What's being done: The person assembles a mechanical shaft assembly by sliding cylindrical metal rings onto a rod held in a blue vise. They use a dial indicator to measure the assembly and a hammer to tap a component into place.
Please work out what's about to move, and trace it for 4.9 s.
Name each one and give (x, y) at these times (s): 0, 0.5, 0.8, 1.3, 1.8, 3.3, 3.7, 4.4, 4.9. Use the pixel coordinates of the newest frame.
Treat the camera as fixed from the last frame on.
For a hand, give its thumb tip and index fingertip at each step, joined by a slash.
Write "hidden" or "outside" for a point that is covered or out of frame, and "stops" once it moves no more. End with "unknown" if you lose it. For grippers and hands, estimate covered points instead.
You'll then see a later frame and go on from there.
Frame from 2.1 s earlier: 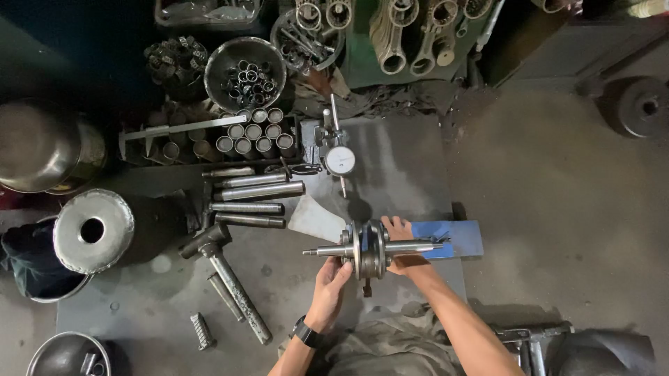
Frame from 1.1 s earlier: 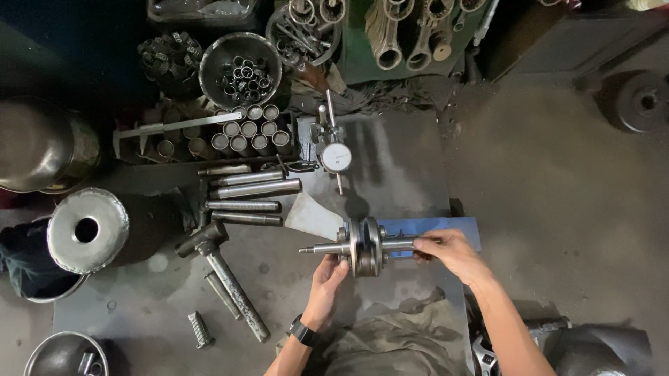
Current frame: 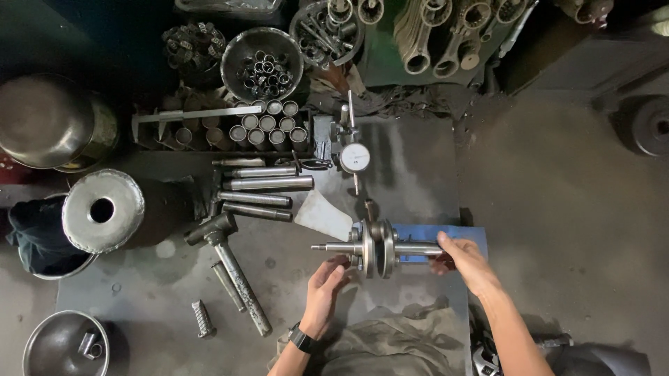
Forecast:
left hand: (339, 268)/(345, 256) (340, 269)/(347, 259) (340, 269)/(347, 260) (341, 269)/(347, 261) (337, 270)/(344, 261) (356, 266)/(355, 247) (356, 268)/(356, 250) (356, 267)/(355, 250) (345, 268)/(343, 251)
right hand: (438, 242)/(430, 251) (430, 253)/(424, 240) (431, 247)/(426, 254) (413, 262)/(409, 225) (403, 241)/(412, 243) (435, 254)/(432, 247) (437, 246)/(431, 253) (436, 253)/(434, 245) (433, 241)/(427, 253)

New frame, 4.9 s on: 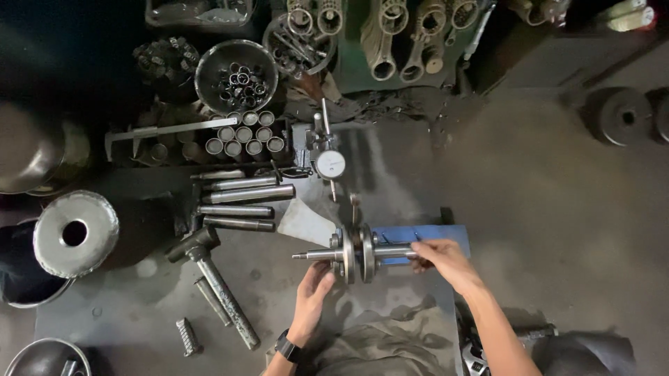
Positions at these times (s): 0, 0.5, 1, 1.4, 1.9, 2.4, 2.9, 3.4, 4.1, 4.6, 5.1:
right hand: (416, 244)/(411, 256) (421, 243)/(411, 256) (413, 256)/(407, 239) (412, 252)/(407, 249) (412, 245)/(407, 256) (401, 278)/(401, 234) (396, 250)/(394, 234) (396, 252)/(389, 242) (369, 269)/(369, 231) stops

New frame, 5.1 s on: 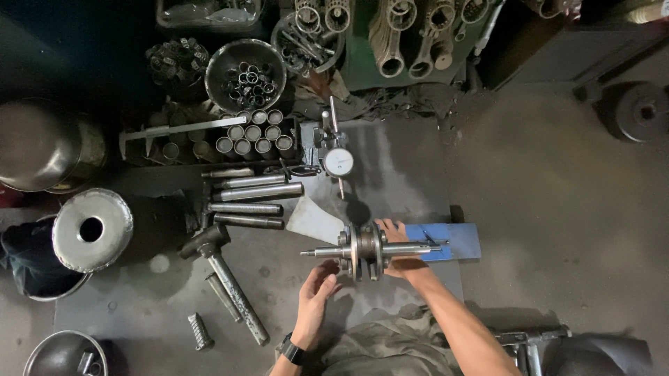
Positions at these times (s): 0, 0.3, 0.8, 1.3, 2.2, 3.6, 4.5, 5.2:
right hand: (374, 264)/(371, 230) (375, 263)/(372, 231) (378, 261)/(375, 230) (435, 220)/(424, 226) (422, 240)/(415, 255) (428, 237)/(419, 250) (423, 242)/(419, 253) (421, 246)/(418, 253)

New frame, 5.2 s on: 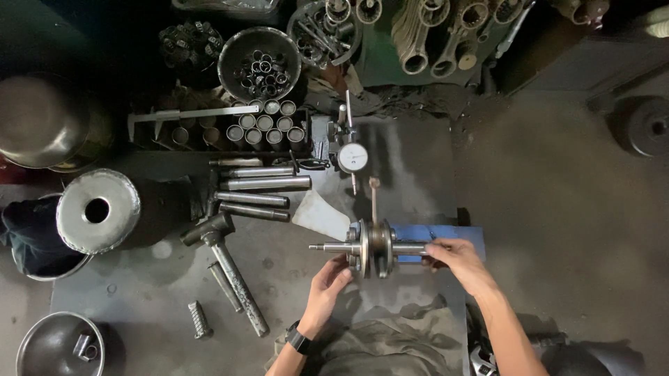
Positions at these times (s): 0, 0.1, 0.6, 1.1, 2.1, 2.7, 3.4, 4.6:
dark pliers and T-handle tool bunch: (306, 163) (306, 163) (306, 163) (306, 163) (306, 163) (306, 163) (306, 163) (296, 151)
left hand: (347, 272)/(347, 255) (347, 271)/(349, 257) (346, 273)/(349, 259) (346, 272)/(349, 259) (346, 273)/(351, 261) (336, 273)/(342, 260) (340, 269)/(346, 260) (308, 187)/(313, 173)
right hand: (429, 246)/(424, 252) (426, 255)/(424, 248) (430, 242)/(423, 255) (403, 272)/(416, 230) (389, 256)/(390, 232) (406, 250)/(404, 224) (423, 246)/(422, 246) (396, 299)/(397, 299)

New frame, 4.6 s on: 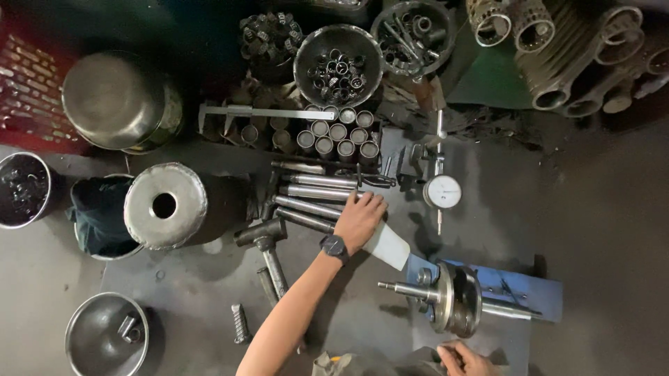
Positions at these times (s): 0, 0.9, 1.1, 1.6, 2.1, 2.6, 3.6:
steel crankshaft with connecting rod: (457, 300) (457, 300) (457, 300) (457, 300) (457, 300) (457, 300) (451, 312)
blue metal truing stand: (489, 290) (489, 290) (489, 290) (489, 290) (489, 290) (489, 290) (469, 293)
dark pliers and T-handle tool bunch: (374, 181) (374, 179) (366, 178) (340, 190) (334, 207) stops
white tapered plastic sheet: (387, 245) (387, 245) (387, 245) (387, 245) (382, 238) (386, 263) (409, 254)
left hand: (375, 216)/(383, 203) (386, 192)/(384, 185) (383, 192)/(382, 184) (346, 197)/(358, 183) (396, 265)/(418, 248) (405, 303)/(417, 255) (427, 322)/(427, 263)
right hand: (442, 350)/(443, 350) (429, 352)/(430, 348) (440, 355)/(443, 353) (430, 357)/(433, 352) (437, 360)/(439, 359) (495, 338)/(509, 324) (527, 329)/(537, 287)

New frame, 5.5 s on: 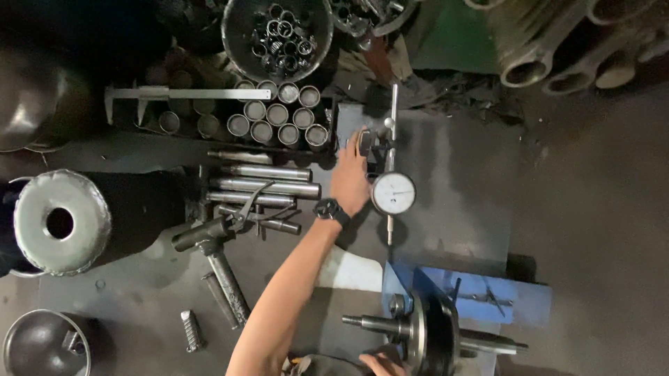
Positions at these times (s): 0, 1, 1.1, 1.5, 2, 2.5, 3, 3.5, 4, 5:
dial indicator on magnetic base: (393, 193) (383, 249) (383, 250) (380, 244) (388, 255) (389, 257) (386, 253) (380, 248) stops
white tapered plastic sheet: (349, 270) (349, 270) (349, 270) (349, 270) (349, 270) (349, 270) (349, 270) (366, 285) (348, 259) (358, 267)
left hand: (371, 177)/(357, 128) (355, 213)/(369, 174) (357, 211)/(370, 174) (358, 226)/(351, 211) (380, 219)/(393, 224) (395, 224)/(399, 231) (351, 215)/(383, 222) (370, 267)/(361, 250) (356, 281)/(355, 249) (363, 230)/(362, 219)

